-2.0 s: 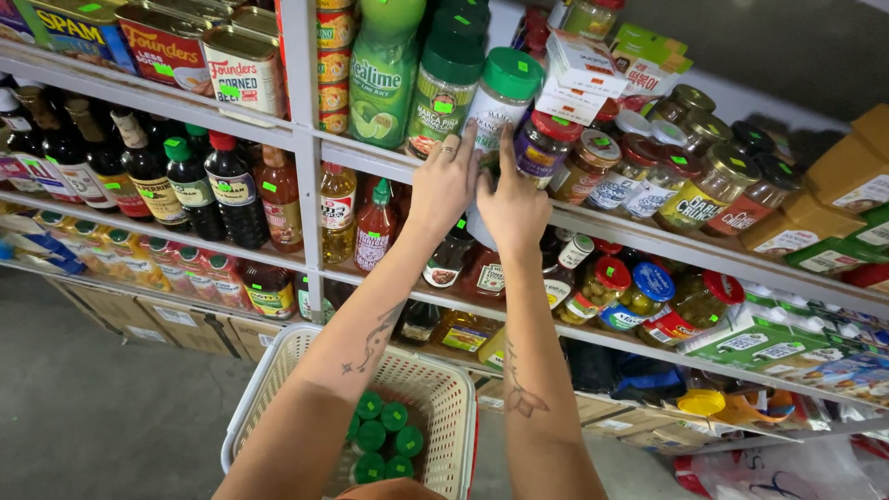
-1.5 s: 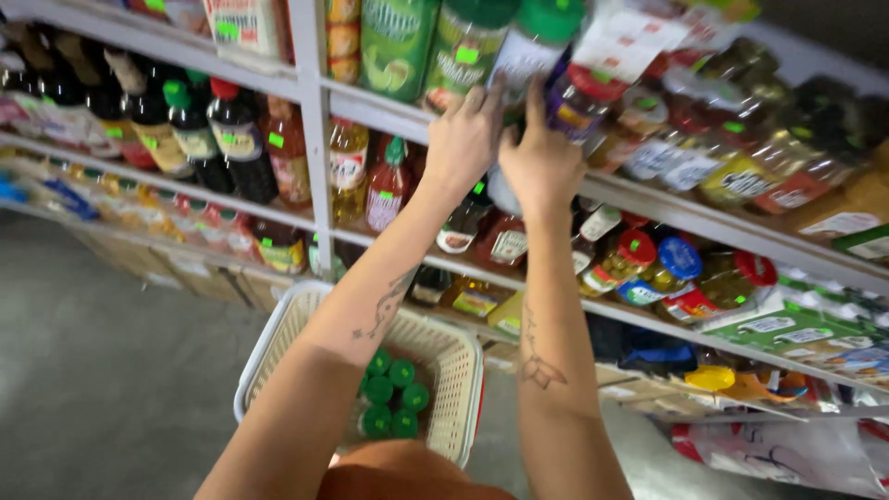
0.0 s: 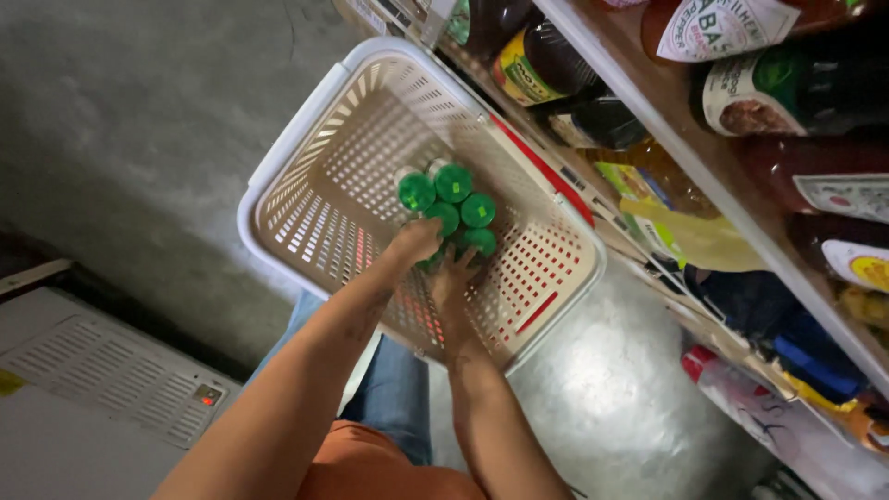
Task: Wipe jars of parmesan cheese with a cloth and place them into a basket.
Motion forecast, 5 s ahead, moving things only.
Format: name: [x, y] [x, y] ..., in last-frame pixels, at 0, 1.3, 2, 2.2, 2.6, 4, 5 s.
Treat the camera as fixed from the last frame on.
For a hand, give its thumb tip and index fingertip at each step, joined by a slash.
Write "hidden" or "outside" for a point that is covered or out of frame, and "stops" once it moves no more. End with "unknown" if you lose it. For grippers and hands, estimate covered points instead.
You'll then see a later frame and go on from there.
green-lidded parmesan jar: [431, 254] [841, 294] outside outside outside outside outside
gray cloth: hidden outside [718, 350] outside outside outside outside
left hand: [438, 236]/[435, 228] [824, 332]/[850, 204] outside outside outside outside outside
right hand: [435, 269]/[452, 240] outside [851, 334]/[792, 270] outside outside outside outside

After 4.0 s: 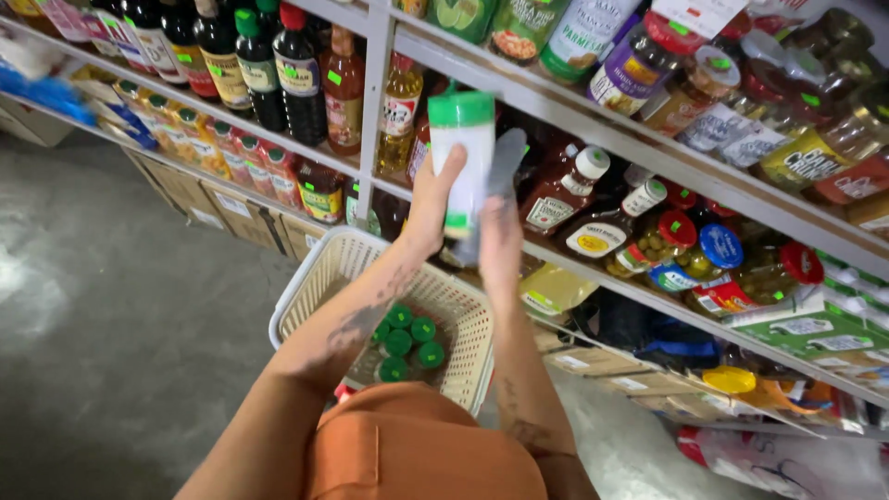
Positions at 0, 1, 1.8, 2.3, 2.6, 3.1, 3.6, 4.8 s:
green-lidded parmesan jar: [463, 162] [471, 157] [489, 185] [477, 169] [490, 202] [499, 215] [494, 201] [490, 191]
gray cloth: [497, 183] [500, 168] [520, 177] [539, 203] [532, 217] [542, 189] [524, 184] [507, 199]
left hand: [464, 156]/[470, 150] [465, 153]/[473, 151] [483, 156]/[494, 150] [438, 134]/[481, 143] [488, 209]/[481, 165] [511, 251]/[496, 186] [489, 182]/[490, 166] [471, 166]/[484, 174]
right hand: [495, 198]/[500, 175] [517, 183]/[514, 161] [506, 171]/[527, 137] [567, 197]/[563, 185] [568, 185]/[550, 176] [569, 163]/[544, 158] [542, 181]/[544, 153] [504, 182]/[524, 146]

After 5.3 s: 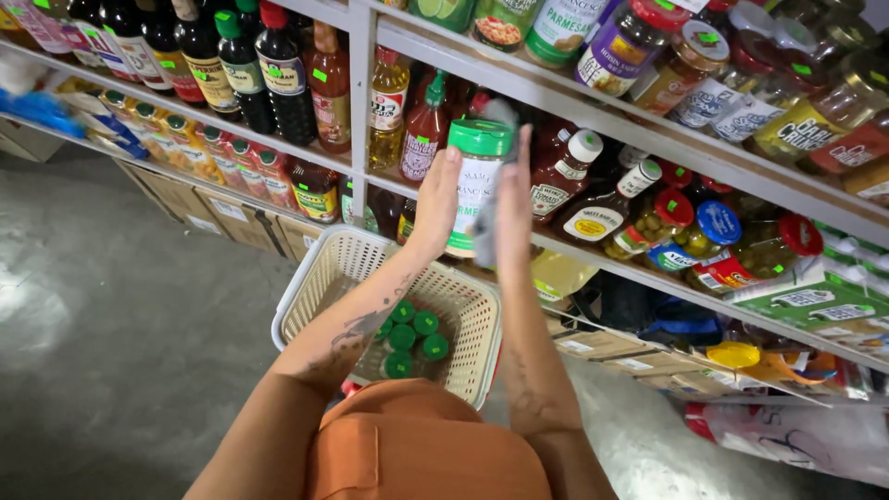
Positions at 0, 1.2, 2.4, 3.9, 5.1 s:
green-lidded parmesan jar: [474, 187] [469, 173] [482, 151] [488, 212] [467, 175]
gray cloth: [496, 187] [474, 244] [472, 238] [559, 179] [512, 193]
left hand: [453, 153]/[469, 165] [462, 162]/[469, 142] [459, 143]/[462, 126] [486, 214]/[489, 180] [423, 142]/[480, 157]
right hand: [496, 177]/[507, 148] [506, 186]/[494, 172] [516, 195]/[504, 165] [572, 173]/[568, 163] [481, 231]/[504, 207]

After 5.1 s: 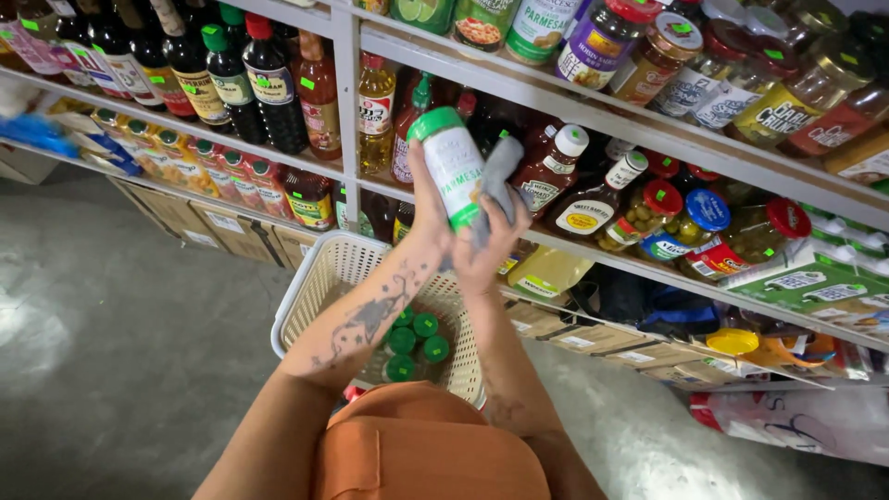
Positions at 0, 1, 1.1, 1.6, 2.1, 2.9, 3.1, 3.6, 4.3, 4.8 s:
green-lidded parmesan jar: [453, 168] [567, 120] [608, 61] outside outside outside outside outside outside outside
gray cloth: [497, 183] [516, 257] [531, 212] [535, 158] [526, 157] [521, 156] [519, 156] [515, 151] [513, 172] [514, 177]
left hand: [407, 137]/[465, 149] [549, 138]/[533, 38] [572, 112]/outside [555, 56]/outside [551, 52]/outside [541, 46]/[520, 36] [541, 47]/[523, 33] [551, 57]/[546, 3] [550, 48]/[534, 38] [560, 57]/[548, 17]
right hand: [468, 223]/[491, 197] [507, 182]/[549, 136] [531, 132]/[600, 80] [547, 60]/[617, 9] [544, 61]/[609, 26] [552, 55]/[581, 46] [554, 53]/[581, 44] [553, 71]/[568, 45] [547, 61]/[572, 31] [543, 58]/[563, 25]

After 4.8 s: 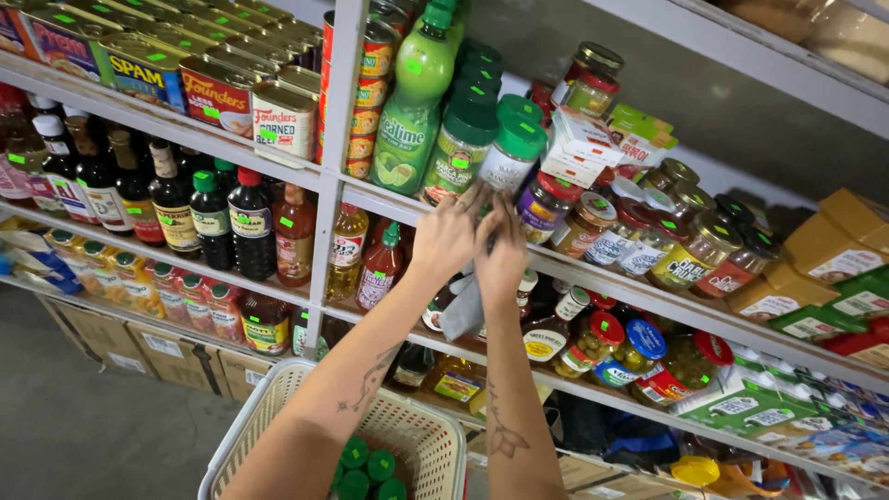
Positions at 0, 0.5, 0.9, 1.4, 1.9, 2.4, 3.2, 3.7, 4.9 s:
green-lidded parmesan jar: [508, 161] [505, 158] [508, 159] hidden hidden hidden [483, 170] [483, 170] hidden
green-lidded parmesan jar: hidden hidden hidden hidden hidden [328, 442] [314, 346] [332, 377] [325, 407]
gray cloth: [465, 306] [466, 309] [469, 315] [382, 422] [339, 460] [345, 472] [337, 373] [411, 321] [425, 386]
left hand: [498, 217]/[488, 188] [492, 213]/[485, 195] [491, 224]/[492, 206] [397, 419]/[390, 400] [335, 463]/[326, 469] [328, 466]/[325, 430] [319, 350]/[300, 323] [349, 394]/[320, 334] [354, 437]/[330, 373]
right hand: [486, 215]/[499, 193] [486, 212]/[494, 193] [482, 226]/[495, 201] [390, 368]/[394, 355] [335, 487]/[330, 448] [346, 469]/[344, 421] [325, 399]/[350, 336] [444, 304]/[408, 284] [428, 386]/[434, 353]

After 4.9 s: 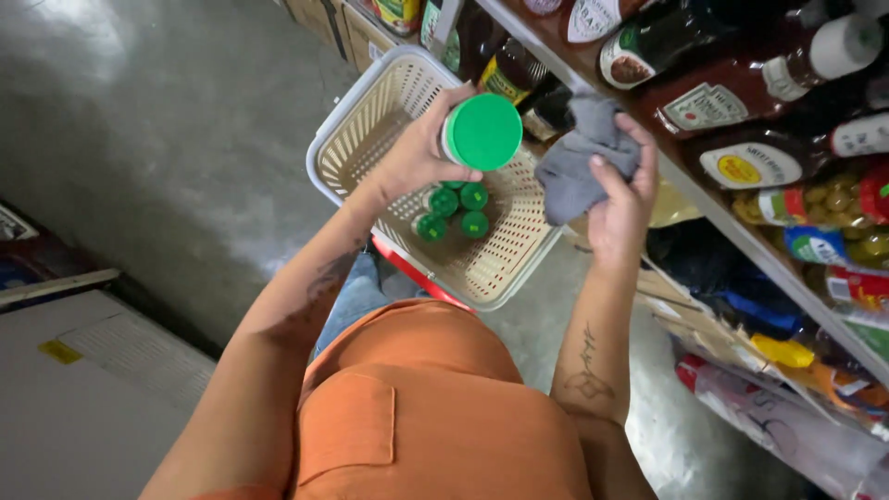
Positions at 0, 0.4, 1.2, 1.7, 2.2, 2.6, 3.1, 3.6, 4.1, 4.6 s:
green-lidded parmesan jar: [474, 135] [478, 131] [459, 179] [466, 140] [456, 187] [497, 200] [391, 135] [397, 142] [432, 120] [483, 153]
gray cloth: [586, 160] [613, 165] [536, 154] [512, 153] [476, 199] [516, 246] [457, 185] [430, 225] [577, 149] [576, 137]
left hand: [482, 182]/[477, 92] [447, 82]/[495, 74] [464, 130]/[492, 150] [457, 94]/[486, 123] [457, 151]/[469, 165] [517, 195]/[491, 169] [415, 134]/[375, 113] [413, 136]/[383, 122] [449, 141]/[425, 84] [498, 179]/[496, 104]
right hand: [591, 162]/[621, 122] [653, 144]/[705, 104] [551, 158]/[558, 134] [530, 142]/[525, 112] [466, 195]/[483, 177] [535, 213]/[528, 207] [440, 185]/[457, 163] [414, 202]/[418, 190] [609, 167]/[606, 148] [624, 132]/[597, 106]

